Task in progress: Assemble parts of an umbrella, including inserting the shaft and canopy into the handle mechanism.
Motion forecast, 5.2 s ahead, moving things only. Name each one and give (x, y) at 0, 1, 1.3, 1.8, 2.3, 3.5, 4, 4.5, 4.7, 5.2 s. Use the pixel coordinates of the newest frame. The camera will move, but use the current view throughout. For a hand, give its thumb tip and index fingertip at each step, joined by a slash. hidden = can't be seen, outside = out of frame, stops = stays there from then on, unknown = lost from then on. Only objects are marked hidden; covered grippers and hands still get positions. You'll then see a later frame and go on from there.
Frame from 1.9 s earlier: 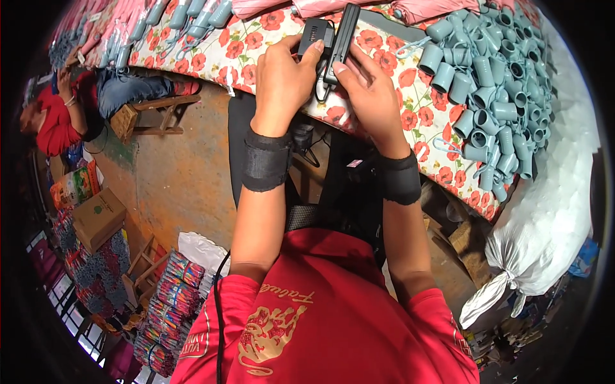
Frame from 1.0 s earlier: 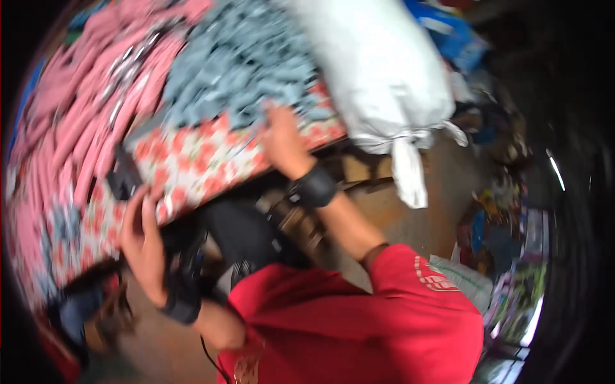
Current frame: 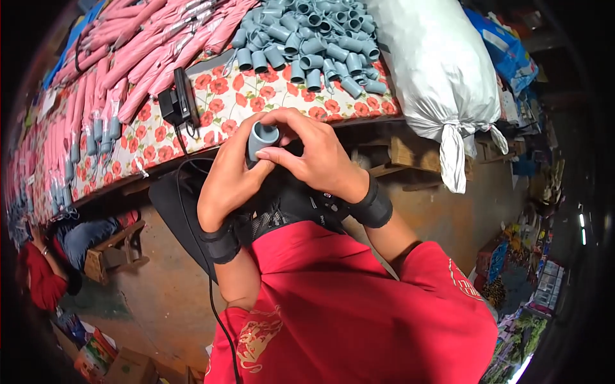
blue-grey umbrella handle: (262, 140) (211, 128) (200, 139) (172, 160) (156, 166) (192, 173) (180, 157) (134, 190) (157, 176) (239, 153)
pink folding umbrella: hidden hidden hidden (221, 32) (219, 24) (172, 58) (108, 121) (79, 158) (119, 71) outside
left hand: (268, 160)/(266, 115) (233, 138)/(223, 106) (212, 137)/(205, 123) (181, 155)/(173, 149) (158, 165)/(153, 163) (218, 172)/(208, 151) (195, 147)/(187, 154) (136, 174)/(136, 174) (167, 160)/(163, 156) (252, 165)/(248, 140)
right hand: (266, 154)/(264, 122) (276, 158)/(263, 153) (260, 146)/(254, 139) (223, 41)/(216, 35) (228, 19)/(215, 12) (198, 127)/(202, 85) (238, 166)/(265, 162) (251, 194)/(240, 182) (263, 159)/(252, 148) (263, 102)/(268, 23)

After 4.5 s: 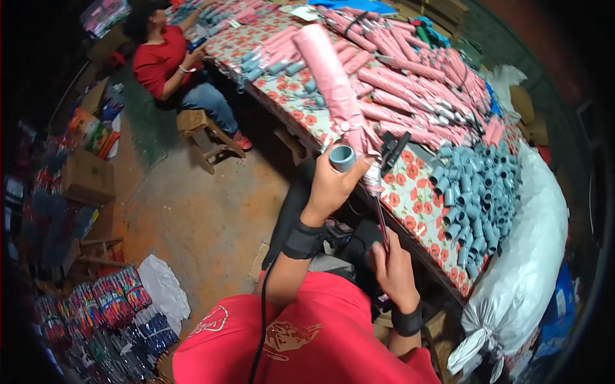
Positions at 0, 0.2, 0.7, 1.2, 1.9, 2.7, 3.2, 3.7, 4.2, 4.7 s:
blue-grey umbrella handle: (341, 158) (367, 176) (398, 221) (404, 219) (404, 211) (423, 219) (427, 221) (425, 224) (425, 227) (424, 239)
pink folding umbrella: (338, 94) (411, 103) (528, 229) (529, 197) (509, 196) hidden hidden (455, 210) (479, 222) (492, 230)
left hand: (360, 158)/(355, 156) (392, 182)/(384, 174) (400, 236)/(414, 223) (403, 232)/(413, 221) (398, 224)/(416, 206) (402, 233)/(422, 216) (394, 244)/(417, 233) (404, 247)/(420, 232) (408, 245)/(422, 233) (415, 251)/(430, 234)
right hand: (379, 247)/(379, 235) (411, 241)/(410, 228) (472, 226)/(499, 202) (430, 214)/(452, 196) (428, 201)/(437, 192) (429, 217)/(442, 205) (442, 218)/(452, 208) (447, 216)/(455, 207) (455, 224)/(461, 213) (450, 234)/(459, 224)

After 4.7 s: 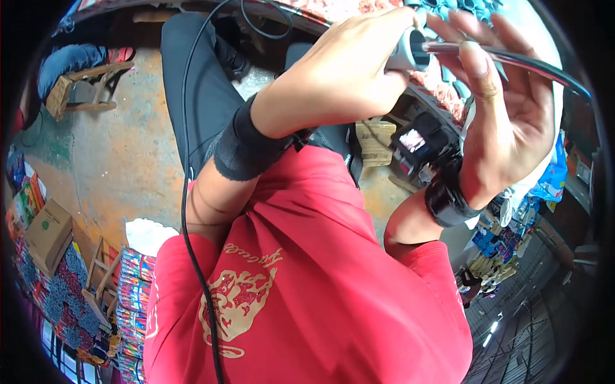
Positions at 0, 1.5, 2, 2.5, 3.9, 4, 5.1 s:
blue-grey umbrella handle: (409, 51) (410, 62) (349, 48) (329, 36) (426, 74) (408, 81) (454, 73)
left hand: (397, 72)/(418, 42) (389, 81)/(419, 51) (367, 73)/(385, 41) (342, 58)/(356, 28) outside outside unknown
right hand: (480, 48)/(489, 34) (454, 58)/(477, 39) (429, 35)/(441, 38) (423, 32)/(441, 25) (398, 55)/(399, 55) (384, 62)/(387, 59) (443, 71)/(422, 60)

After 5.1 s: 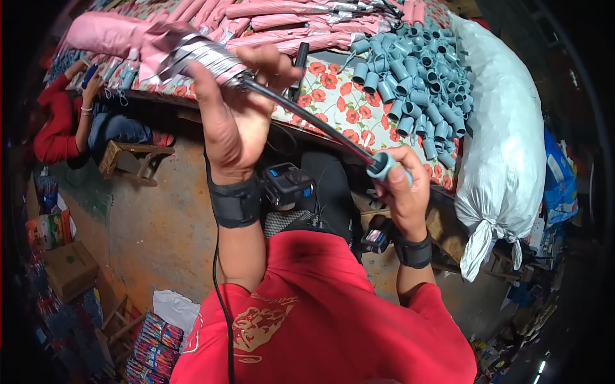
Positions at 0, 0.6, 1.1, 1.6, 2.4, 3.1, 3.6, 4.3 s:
blue-grey umbrella handle: (387, 169) (356, 144) (323, 149) (306, 142) (165, 61) hidden hidden hidden
pink folding umbrella: (159, 48) (251, 65) (224, 82) (216, 78) (168, 23) hidden hidden hidden
left hand: (186, 56)/(235, 63) (297, 88)/(322, 86) (266, 90)/(288, 99) (283, 104)/(298, 102) (224, 124)/(224, 112) (272, 130)/(277, 119) (285, 157)/(290, 147) (282, 154)/(290, 144)
right hand: (389, 166)/(379, 161) (364, 139)/(353, 143) (332, 141)/(328, 142) (315, 127)/(312, 136) (235, 76)/(229, 63) (512, 151)/(519, 106) (463, 239)/(511, 215) (529, 175)/(538, 127)

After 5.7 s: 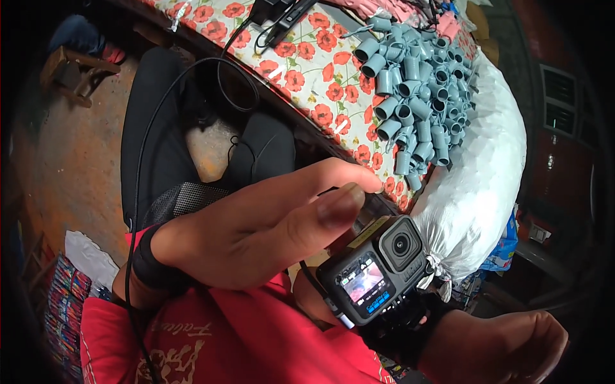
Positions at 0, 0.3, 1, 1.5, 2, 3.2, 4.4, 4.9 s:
blue-grey umbrella handle: (366, 50) (366, 50) (366, 50) (366, 50) (366, 50) (367, 50) (347, 112) (286, 67)
left hand: (354, 188)/(374, 188) (357, 184)/(372, 190) (350, 284)/(372, 196) (348, 231)/(364, 184) (357, 232)/(389, 198) (279, 26)/(293, 25) (327, 131)/(377, 82) (270, 78)/(289, 26)

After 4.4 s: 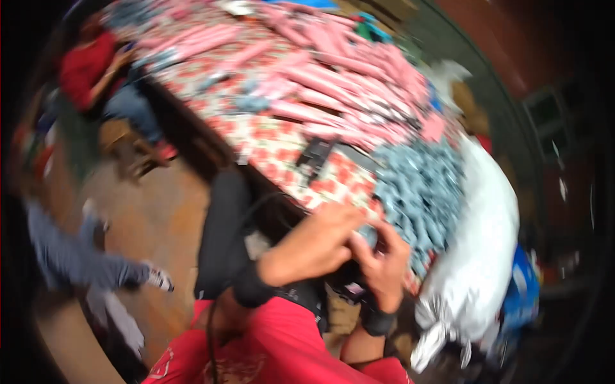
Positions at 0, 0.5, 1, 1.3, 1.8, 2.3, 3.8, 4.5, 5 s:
blue-grey umbrella handle: (364, 237) (341, 217) (331, 187) (327, 185) (247, 138) (367, 246) hidden hidden hidden
blue-grey umbrella handle: (423, 276) (423, 276) (423, 276) (423, 276) (423, 276) (423, 276) (423, 276) (416, 274) (356, 284)
left hand: (354, 248)/(377, 221) (328, 222)/(335, 191) (315, 177)/(320, 166) (312, 174)/(318, 165) (251, 151)/(260, 142) (362, 259)/(371, 228) (335, 246)/(334, 236) (337, 244)/(336, 234) (348, 286)/(368, 268)
right hand: (361, 241)/(372, 225) (343, 263)/(339, 254) (356, 252)/(353, 253) (349, 250)/(351, 253) (377, 266)/(377, 256) (363, 260)/(357, 253) (371, 286)/(371, 287) (413, 281)/(422, 278) (351, 289)/(364, 277)

